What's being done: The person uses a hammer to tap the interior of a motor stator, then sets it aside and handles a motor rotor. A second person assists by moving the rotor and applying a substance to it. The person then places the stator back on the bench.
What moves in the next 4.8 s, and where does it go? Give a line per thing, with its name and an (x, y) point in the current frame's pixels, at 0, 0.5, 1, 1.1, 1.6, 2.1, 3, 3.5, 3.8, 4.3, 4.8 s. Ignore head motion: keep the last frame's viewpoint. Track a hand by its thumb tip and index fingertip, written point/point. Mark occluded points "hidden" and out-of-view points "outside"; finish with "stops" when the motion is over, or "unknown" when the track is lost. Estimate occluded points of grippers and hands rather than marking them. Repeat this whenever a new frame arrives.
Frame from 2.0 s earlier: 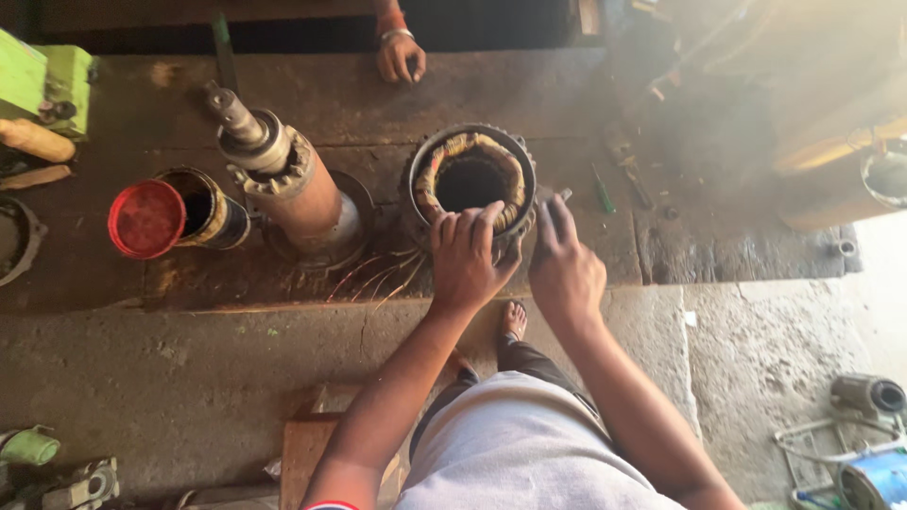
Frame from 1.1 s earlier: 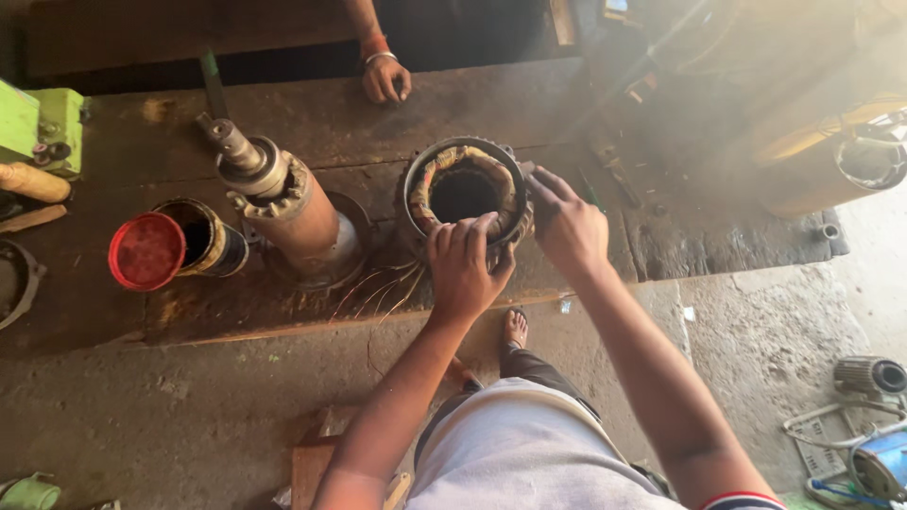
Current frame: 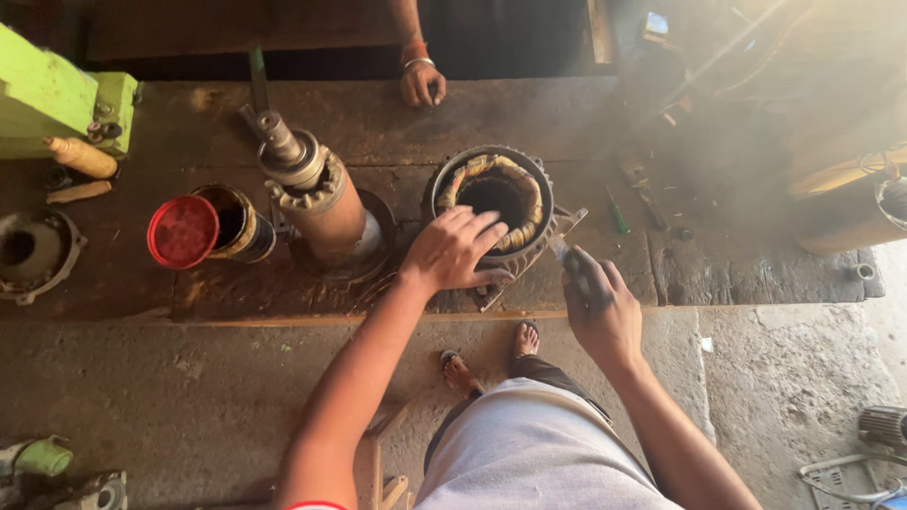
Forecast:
motor stator housing with windings: (493, 210) (486, 210) (515, 201) (518, 200) (527, 203) (517, 202) (512, 205) (510, 207) (512, 205) (510, 208) (519, 205)
flat metal scraper blade: (564, 254) (589, 241) (590, 206) (594, 205) (600, 203) (586, 194) (580, 211) (581, 223) (581, 197) (583, 216) (529, 267)
left hand: (514, 277)/(499, 225) (525, 273)/(492, 234) (573, 239)/(535, 224) (574, 240)/(536, 223) (580, 244)/(544, 235) (570, 247)/(537, 236) (569, 245)/(536, 236) (568, 245)/(535, 235) (567, 245)/(535, 236) (567, 246)/(537, 236) (528, 281)/(450, 203)
right hand: (568, 274)/(576, 246) (593, 265)/(596, 239) (596, 235)/(592, 209) (602, 237)/(595, 211) (606, 235)/(597, 206) (595, 242)/(585, 212) (583, 249)/(578, 217) (581, 259)/(574, 226) (585, 242)/(576, 213) (598, 247)/(578, 216) (551, 296)/(531, 274)

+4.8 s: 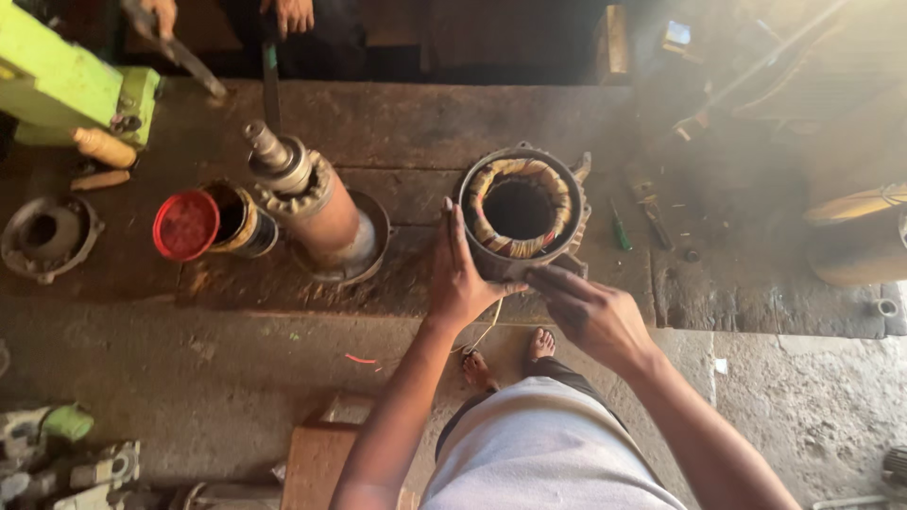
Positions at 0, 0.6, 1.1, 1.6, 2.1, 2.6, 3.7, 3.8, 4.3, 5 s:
flat metal scraper blade: (527, 275) (519, 271) (511, 277) (485, 253) (525, 275) (514, 270) (553, 281) (516, 268) (611, 191) (522, 159)
left hand: (528, 288)/(452, 207) (528, 289)/(452, 212) (517, 280)/(452, 210) (501, 272)/(455, 209) (523, 292)/(456, 212) (519, 290)/(453, 214) (512, 292)/(446, 216) (512, 292)/(443, 222) (523, 289)/(451, 232) (503, 244)/(442, 215)
right hand: (548, 305)/(529, 282) (550, 299)/(526, 276) (532, 307)/(505, 263) (514, 298)/(510, 256) (564, 299)/(526, 268) (563, 300)/(524, 272) (590, 299)/(537, 275) (572, 301)/(529, 272) (634, 223)/(619, 195) (532, 168)/(515, 155)

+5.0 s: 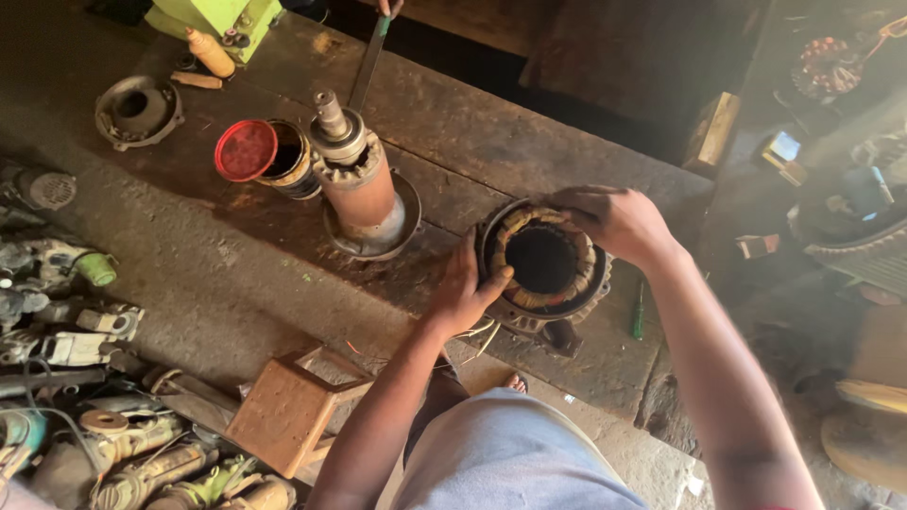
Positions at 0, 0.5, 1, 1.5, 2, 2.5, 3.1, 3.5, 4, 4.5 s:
motor stator housing with windings: (543, 264) (538, 264) (529, 262) (527, 267) (529, 269) (536, 271) (559, 243) (586, 205) (530, 174) (551, 184)
flat metal scraper blade: (556, 203) (508, 205) (608, 276) (616, 289) (631, 278) (573, 336) (630, 281) (647, 238) (593, 155) (588, 83)
left hand: (510, 273)/(468, 225) (510, 272)/(468, 223) (495, 269)/(462, 223) (492, 268)/(461, 223) (498, 293)/(468, 239) (539, 335)/(535, 292) (599, 233)/(575, 225) (617, 172)/(619, 118) (502, 125)/(479, 117) (514, 223)/(492, 217)
right hand: (562, 214)/(552, 196) (536, 220)/(512, 207) (616, 308)/(614, 283) (615, 298)/(606, 267) (637, 299)/(639, 280) (539, 368)/(574, 325) (613, 295)/(624, 280) (639, 245)/(653, 226) (581, 178)/(590, 141) (589, 93)/(597, 101)

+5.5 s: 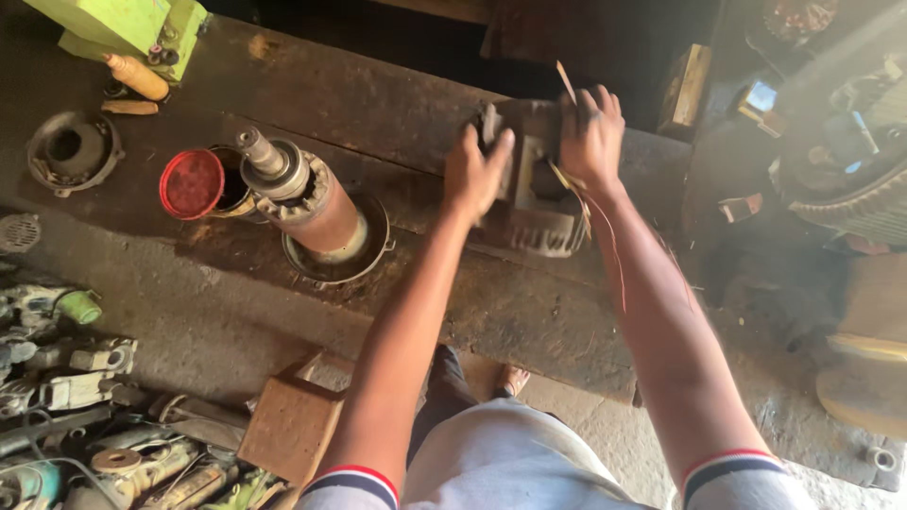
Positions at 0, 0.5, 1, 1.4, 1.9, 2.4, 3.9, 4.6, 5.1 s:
motor stator housing with windings: (529, 177) (549, 249) (512, 295) (510, 294) (496, 279) (491, 272) (496, 273) (503, 279) (508, 291)
flat metal scraper blade: (567, 82) (595, 297) (556, 371) (627, 291) (576, 297) (573, 275) (578, 239) (561, 225) (590, 279)
left hand: (512, 135)/(490, 131) (528, 311)/(504, 275) (502, 389)/(465, 348) (512, 333)/(510, 300) (513, 315)/(508, 301) (508, 311)/(501, 301) (513, 314)/(502, 307) (520, 313)/(510, 305) (520, 318)/(510, 313)
right hand: (571, 102)/(573, 109) (591, 273)/(594, 261) (555, 349)/(546, 326) (631, 323)/(636, 285) (576, 330)/(573, 297) (568, 314)/(563, 279) (581, 287)/(568, 262) (588, 265)/(565, 237) (602, 302)/(580, 266)

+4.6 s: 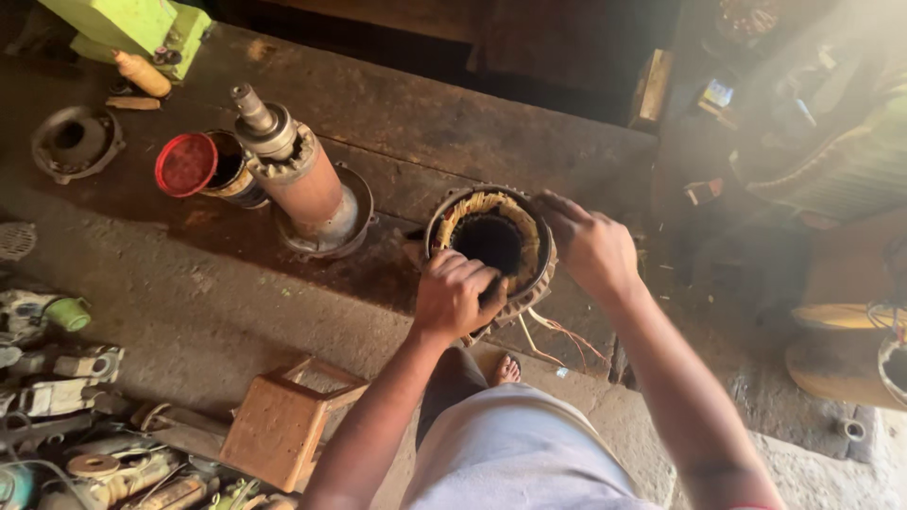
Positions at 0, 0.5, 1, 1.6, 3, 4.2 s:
motor stator housing with windings: (489, 251) (493, 262) (487, 257) (499, 269) (466, 222) (464, 211)
flat metal scraper blade: (543, 203) (569, 253) (560, 195) (544, 174) (532, 263) (531, 240)
left hand: (505, 282)/(495, 276) (504, 286)/(495, 284) (527, 307)/(495, 278) (527, 335)/(505, 299) (475, 249)/(467, 251) (471, 250)/(459, 251)
right hand: (567, 240)/(546, 215) (581, 274)/(560, 242) (569, 220)/(567, 198) (553, 185)/(539, 196) (520, 298)/(530, 266) (521, 289)/(532, 247)

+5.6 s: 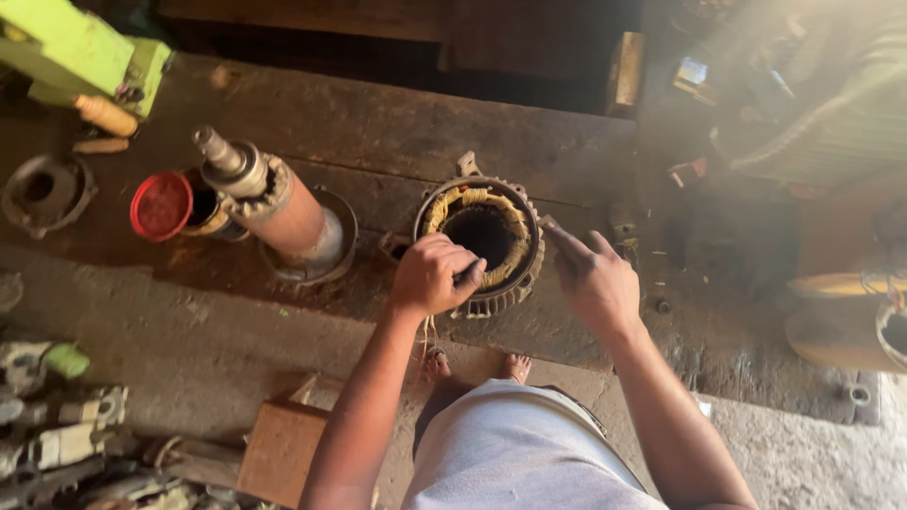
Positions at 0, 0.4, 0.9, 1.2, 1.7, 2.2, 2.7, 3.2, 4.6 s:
motor stator housing with windings: (479, 241) (486, 249) (484, 250) (486, 246) (487, 240) (500, 236) (489, 254) (472, 248) (464, 247)
flat metal scraper blade: (548, 227) (549, 216) (533, 200) (521, 183) (504, 108) (569, 153) (606, 274) (553, 263) (539, 254)
left hand: (484, 261)/(473, 268) (486, 264)/(474, 271) (485, 264)/(473, 273) (484, 261)/(470, 271) (532, 271)/(506, 266) (495, 285)/(490, 274) (449, 250)/(452, 247) (483, 276)/(469, 281) (475, 274)/(460, 280)
right hand: (558, 256)/(550, 225) (557, 235)/(540, 207) (552, 221)/(529, 192) (548, 201)/(517, 182) (492, 118)/(486, 113) (555, 157)/(563, 143) (596, 286)/(604, 274) (552, 290)/(558, 253) (544, 287)/(542, 245)

